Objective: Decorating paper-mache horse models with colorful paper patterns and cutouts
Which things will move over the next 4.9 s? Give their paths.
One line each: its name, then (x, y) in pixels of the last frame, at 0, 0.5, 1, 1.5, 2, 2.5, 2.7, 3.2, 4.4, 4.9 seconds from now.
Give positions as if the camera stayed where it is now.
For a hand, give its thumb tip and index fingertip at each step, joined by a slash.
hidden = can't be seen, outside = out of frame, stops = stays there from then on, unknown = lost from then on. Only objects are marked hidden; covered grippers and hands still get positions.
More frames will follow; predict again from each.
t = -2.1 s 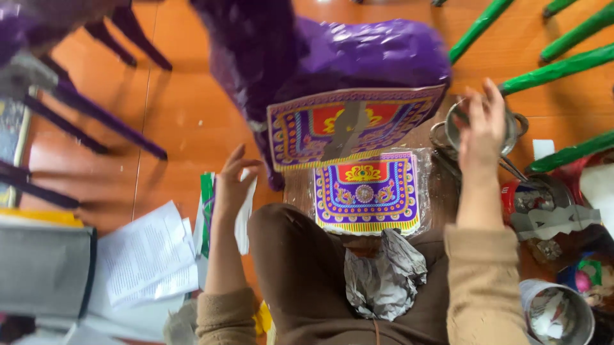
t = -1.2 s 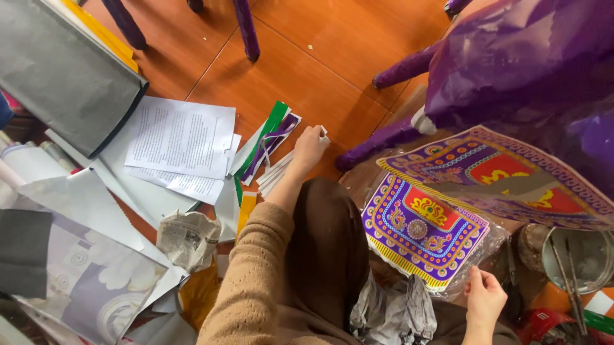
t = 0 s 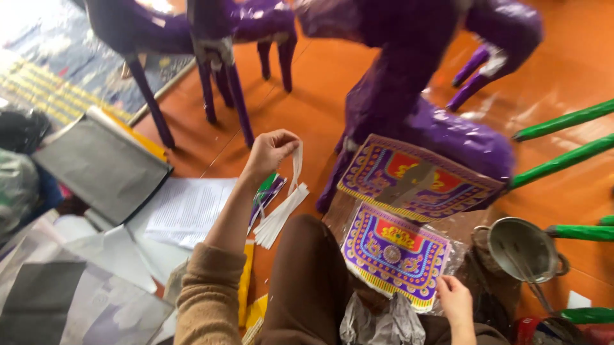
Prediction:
white paper tassel strip: (296, 171) (362, 101) (365, 74) (365, 72) (364, 76) (362, 73) (362, 73) hidden hidden hidden
left hand: (299, 144)/(300, 143) (381, 30)/(375, 28) (389, 9)/(384, 4) (389, 6)/(388, 4) (385, 27)/(386, 7) (350, 210)/(351, 209) (356, 223)/(356, 222) (360, 230)/(362, 229) (366, 237)/(368, 238) (364, 237)/(367, 237)
right hand: (437, 279)/(435, 280) (435, 282)/(432, 285) (429, 280)/(429, 286) (427, 280)/(427, 286) (426, 284)/(425, 288) (429, 280)/(435, 283) (439, 281)/(443, 289) (530, 333)/(527, 333) outside outside

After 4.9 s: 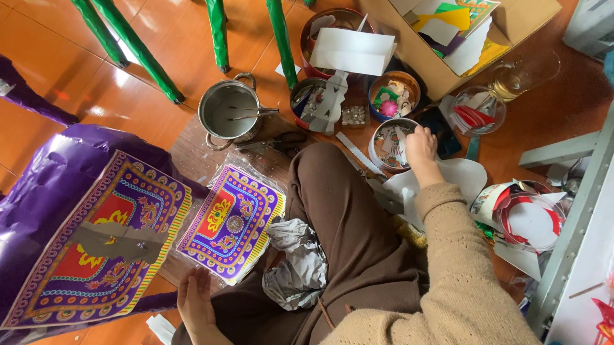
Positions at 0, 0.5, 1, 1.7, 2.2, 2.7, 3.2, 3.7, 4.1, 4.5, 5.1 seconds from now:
colorful dragon-head paper cutout: hidden hidden hidden hidden hidden hidden (395, 148) (352, 121) (216, 124) (200, 158) (154, 250)
left hand: (190, 277)/(194, 270) (191, 277)/(195, 270) (192, 276)/(196, 270) (192, 275)/(196, 268) (191, 275)/(196, 268) (191, 275)/(196, 268) (191, 277)/(195, 270) (188, 278)/(192, 271) (188, 273)/(193, 267) (182, 271)/(189, 264) (162, 285)/(130, 286)
right hand: (413, 136)/(415, 132) (396, 147)/(406, 143) (397, 148)/(400, 139) (406, 143)/(399, 141) (395, 142)/(394, 142) (388, 150)/(403, 135) (394, 149)/(399, 148) (356, 121)/(355, 116) (219, 124)/(213, 122) (213, 141)/(206, 133) (162, 246)/(130, 235)

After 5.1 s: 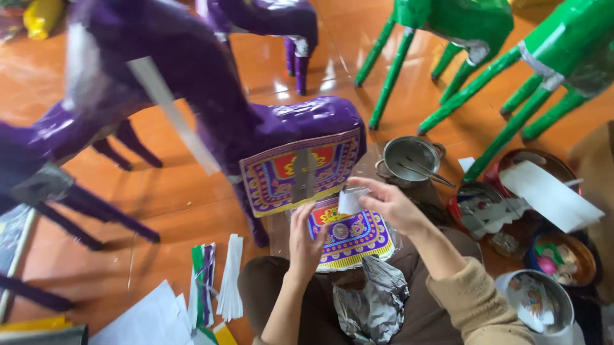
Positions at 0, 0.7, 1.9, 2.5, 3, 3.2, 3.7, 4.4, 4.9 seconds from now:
white paper tassel strip: (173, 113) (173, 113) (179, 124) (180, 123) (178, 124) (175, 131) stops
colorful dragon-head paper cutout: (351, 199) (264, 213) (135, 56) (138, 63) (134, 59) (139, 67) stops
yellow fringed paper strip: (224, 335) (224, 335) (224, 335) (224, 335) (224, 335) (224, 335) (224, 335) (185, 326) (239, 217)
left hand: (325, 223)/(315, 206) (270, 216)/(262, 219) (149, 76)/(62, 21) (134, 73)/(60, 26) (140, 85)/(53, 34) (136, 107)/(42, 63) (183, 344)/outside (214, 332)/(211, 338) (275, 248)/(265, 247)
right hand: (360, 201)/(349, 179) (275, 219)/(269, 215) (140, 57)/(145, 5) (140, 47)/outside (156, 60)/outside (221, 69)/(209, 17) (351, 221)/(356, 221) (319, 249)/(315, 244) (250, 245)/(241, 246)

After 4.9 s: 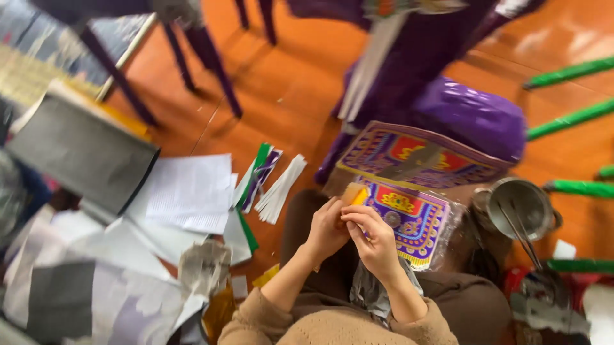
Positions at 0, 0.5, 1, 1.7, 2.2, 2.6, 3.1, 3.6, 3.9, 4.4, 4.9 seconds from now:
yellow fringed paper strip: (356, 196) (375, 208) (378, 208) (382, 210) (391, 219) (406, 235) (416, 241) (402, 248) (412, 239) (390, 222) (391, 225)
yellow paper strip with pale backing: hidden hidden hidden hidden (330, 201) (244, 272) hidden hidden hidden hidden hidden
thin glue stick: (518, 235) (518, 235) (518, 235) (518, 235) (518, 235) (518, 235) (518, 235) (518, 235) (518, 235) (515, 234) (485, 227)
left hand: (352, 222)/(345, 217) (379, 225)/(371, 219) (376, 221)/(366, 206) (373, 222)/(373, 204) (298, 182)/(309, 179) (238, 252)/(240, 248) (414, 239)/(419, 221) (421, 241)/(416, 233) (406, 256)/(399, 244) (376, 242)/(373, 233) (382, 247)/(374, 233)
right hand: (347, 223)/(340, 219) (376, 214)/(381, 210) (384, 211)/(383, 215) (376, 217)/(382, 225) (396, 223)/(396, 220) (414, 223)/(422, 219) (414, 235)/(420, 225) (432, 221)/(444, 212) (444, 218)/(445, 218) (521, 243)/(520, 243) (477, 249)/(477, 243)

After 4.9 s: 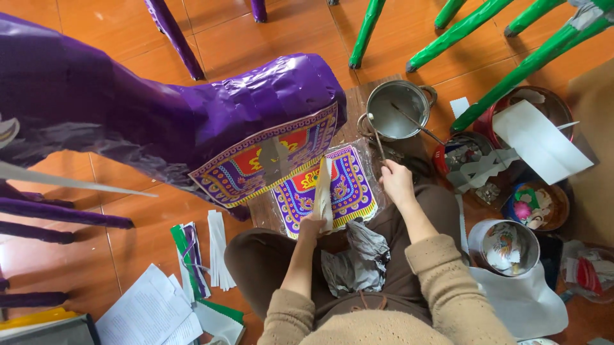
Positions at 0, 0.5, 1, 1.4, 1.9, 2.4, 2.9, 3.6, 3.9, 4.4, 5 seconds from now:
yellow fringed paper strip: (323, 195) (308, 196) (311, 196) (310, 196) (308, 195) (310, 191) (308, 195) stops
thin glue stick: (378, 143) (377, 159) (326, 197) (309, 175) (334, 216) (329, 226) (328, 210) (298, 190) (298, 179) (306, 210) (325, 234)
left hand: (330, 219)/(318, 212) (320, 211)/(307, 209) (323, 213)/(316, 209) (321, 214)/(313, 212) (318, 213)/(312, 210) (317, 211)/(307, 208) (309, 206)/(305, 207) (320, 217)/(314, 213) (315, 211)/(314, 211) (307, 211)/(304, 207) (296, 203)/(308, 198)
right hand: (383, 167)/(381, 161) (383, 170)/(375, 172) (342, 212)/(329, 200) (321, 185)/(309, 171) (350, 230)/(340, 221) (361, 247)/(347, 238) (342, 222)/(330, 212) (314, 210)/(302, 198) (308, 197)/(299, 187) (320, 235)/(308, 212) (350, 260)/(336, 245)

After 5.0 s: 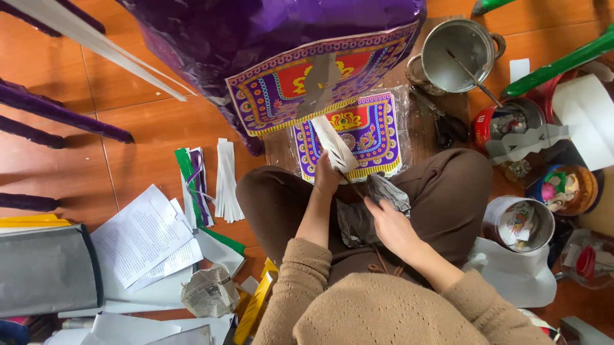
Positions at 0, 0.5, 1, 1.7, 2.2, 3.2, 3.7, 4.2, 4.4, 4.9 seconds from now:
yellow fringed paper strip: (334, 144) (336, 143) (331, 144) (338, 119) (383, 108) hidden hidden hidden hidden hidden
thin glue stick: (353, 187) (380, 184) (454, 94) stops
left hand: (325, 149)/(336, 146) (335, 155)/(328, 156) (334, 162)/(336, 157) (284, 152)/(282, 135) (313, 153)/(302, 132) unknown
right hand: (377, 217)/(365, 200) (400, 213)/(391, 201) (402, 125)/(397, 125) (402, 113)/(399, 104) (487, 66)/(488, 59) unknown

